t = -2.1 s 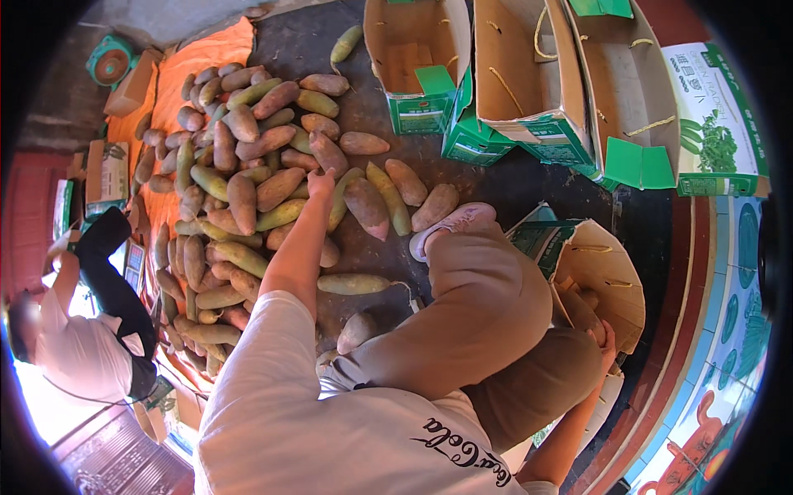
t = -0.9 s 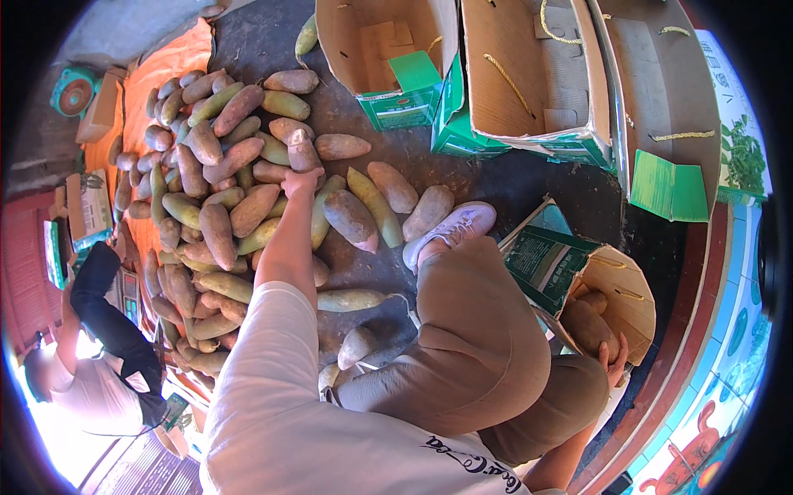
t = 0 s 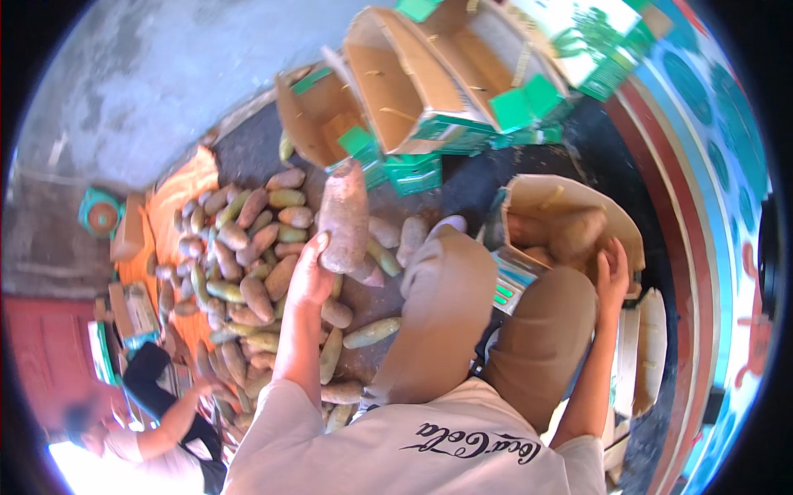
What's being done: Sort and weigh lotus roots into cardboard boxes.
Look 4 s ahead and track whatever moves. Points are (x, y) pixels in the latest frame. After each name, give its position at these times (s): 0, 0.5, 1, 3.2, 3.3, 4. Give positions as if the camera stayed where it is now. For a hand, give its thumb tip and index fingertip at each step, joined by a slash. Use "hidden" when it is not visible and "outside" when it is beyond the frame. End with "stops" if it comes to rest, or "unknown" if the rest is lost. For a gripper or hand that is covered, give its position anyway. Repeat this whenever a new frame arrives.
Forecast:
large pinkish-brown root: (344, 217) (591, 345) (533, 442) hidden hidden hidden
left hand: (321, 237)/(339, 226) (555, 381)/(573, 329) (522, 305)/(525, 294) (316, 284)/(316, 277) (319, 288)/(319, 281) (343, 334)/(330, 323)
right hand: (604, 255)/(616, 239) (590, 370)/(584, 321) (544, 445)/(537, 439) (617, 345)/(608, 337) (619, 344)/(610, 336) (634, 281)/(621, 288)

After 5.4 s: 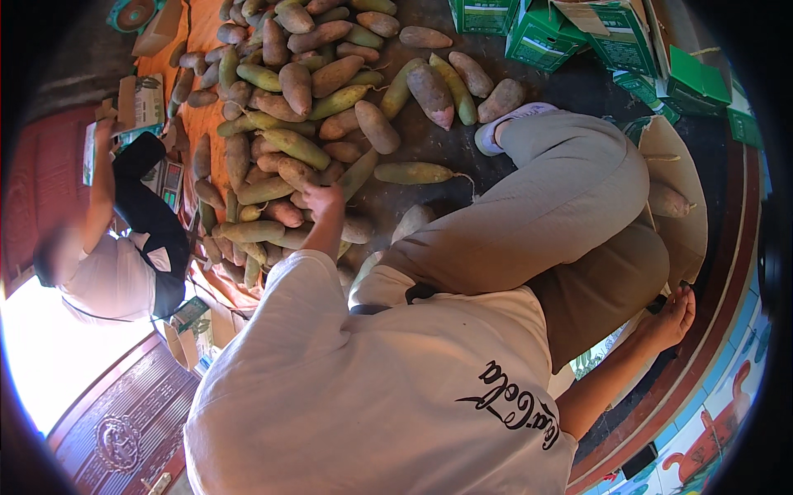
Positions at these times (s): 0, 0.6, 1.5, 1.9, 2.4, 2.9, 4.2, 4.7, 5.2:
long green root with a thin tail: (413, 173) (408, 174) (393, 180) (388, 134) (638, 82) (654, 191) stops
oblong brown root: (377, 126) (377, 126) (377, 126) hidden hidden hidden (377, 134) (376, 138) (383, 146)
left hand: (336, 185)/(309, 186) (423, 183)/(433, 164) (423, 186)/(429, 171) (375, 115)/(358, 111) (588, 19)/(574, 15) (688, 129)/(683, 106) (381, 125)/(369, 103) (365, 143)/(363, 118) (384, 161)/(371, 139)
right hand: (689, 298)/(692, 292) (693, 252)/(695, 243) (682, 243)/(684, 236) (679, 239)/(681, 233) (682, 240)/(686, 233) (680, 241)/(686, 237) (671, 235)/(673, 229) (672, 230)/(673, 226) (672, 226)/(673, 222)

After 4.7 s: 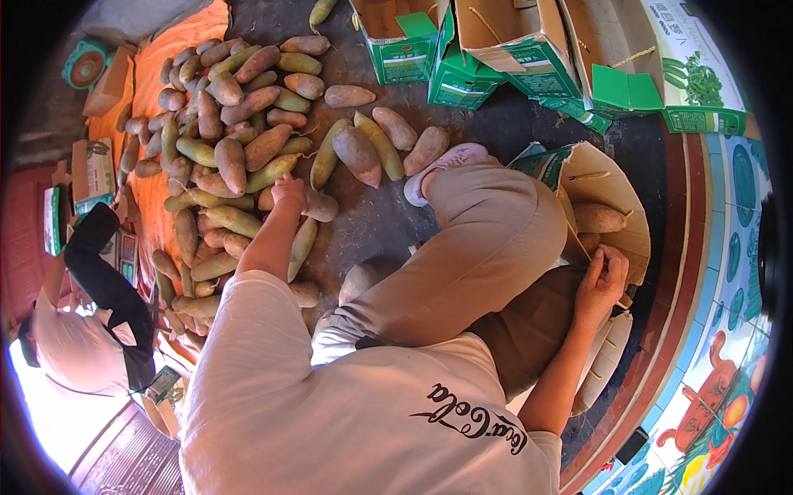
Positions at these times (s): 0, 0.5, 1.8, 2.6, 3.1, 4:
oblong brown root: (313, 202) (321, 208) (598, 233) hidden hidden hidden
left hand: (303, 208)/(299, 184) (323, 224)/(309, 203) (561, 140)/(561, 108) (326, 229)/(322, 224) (332, 247)/(329, 241) (311, 250)/(298, 224)
right hand: (605, 253)/(606, 248) (605, 250)/(606, 245) (627, 272)/(627, 268) (634, 278)/(634, 273) (639, 300)/(638, 295) (638, 294)/(637, 290)

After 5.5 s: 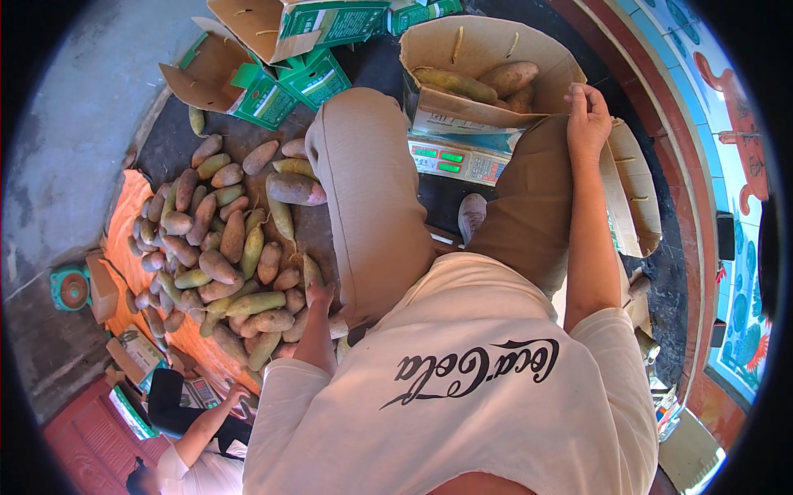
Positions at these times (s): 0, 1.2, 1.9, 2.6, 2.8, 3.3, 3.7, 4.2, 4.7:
slender green root: (313, 276) (313, 275) (313, 274) (313, 274) (315, 275) (317, 273) (313, 270) (329, 296) (269, 92)
left hand: (335, 287)/(316, 278) (336, 282)/(316, 276) (337, 283)/(316, 274) (338, 281)/(321, 276) (335, 284)/(318, 279) (333, 271)/(309, 258) (325, 273)/(314, 259) (329, 274)/(322, 264) (232, 114)/(218, 108)
right hand: (579, 89)/(575, 88) (578, 89)/(573, 87) (577, 88)/(572, 86) (576, 88)/(573, 87) (575, 87)/(571, 83) (582, 89)/(576, 87) (575, 94)/(572, 94) (563, 92)/(560, 94) (565, 90)/(561, 89)

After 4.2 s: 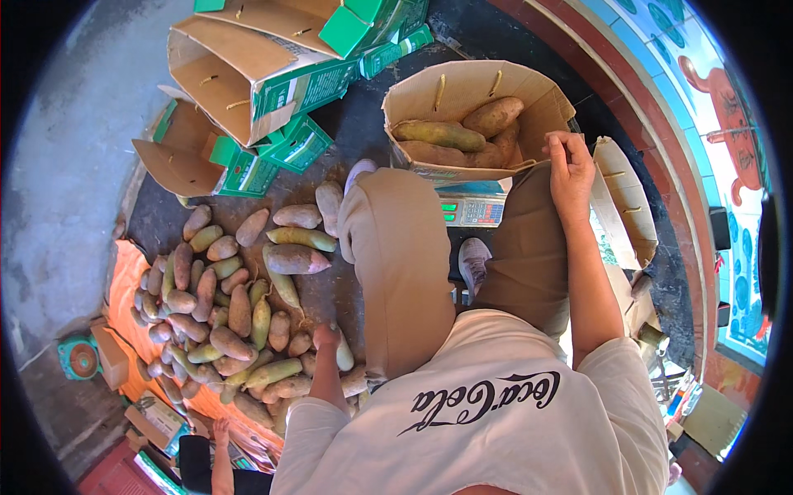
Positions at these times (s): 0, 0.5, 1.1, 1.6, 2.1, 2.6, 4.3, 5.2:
slender green root: (341, 350) (251, 183) (511, 156) (511, 156) (511, 156) hidden hidden hidden
open cardboard box with rope handles: (476, 124) (491, 131) (513, 138) (502, 124) (486, 123) (474, 126) (570, 368) hidden
left hand: (339, 332)/(330, 323) (220, 221)/(202, 212) (458, 128)/(444, 108) (460, 147)/(448, 116) (492, 175)/(485, 149) (462, 180)/(458, 176) (437, 89)/(435, 79) (397, 68)/(401, 64)
right hand: (555, 139)/(552, 141) (557, 137)/(553, 135) (569, 146)/(562, 145) (573, 140)/(567, 139) (519, 73)/(520, 62) (511, 88)/(506, 83) (638, 282)/(639, 273) (640, 174)/(632, 161)

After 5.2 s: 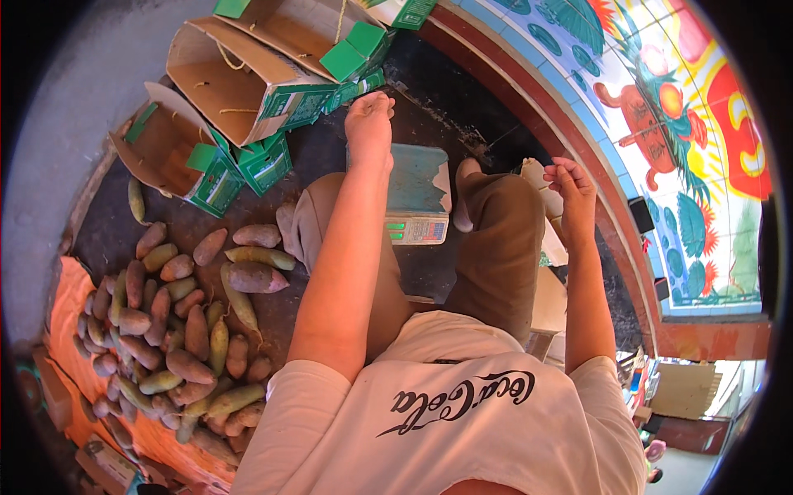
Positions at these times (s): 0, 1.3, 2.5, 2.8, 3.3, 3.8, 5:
open white-and-green cardboard box with rope handles: (543, 213) (551, 215) (415, 156) (416, 152) (419, 154) (417, 152) (406, 152)
left hand: (387, 94)/(386, 93) (360, 110)/(356, 110) (368, 108)/(359, 108) (372, 109)/(363, 109) (380, 108)/(373, 110) (293, 151)/(290, 148) (300, 271)/(288, 265)
right hand: (563, 169)/(556, 161) (548, 236)/(552, 235) (451, 174)/(453, 167) (444, 167)/(449, 159) (428, 150)/(429, 143) (439, 145)/(439, 138) (445, 163)/(443, 156)

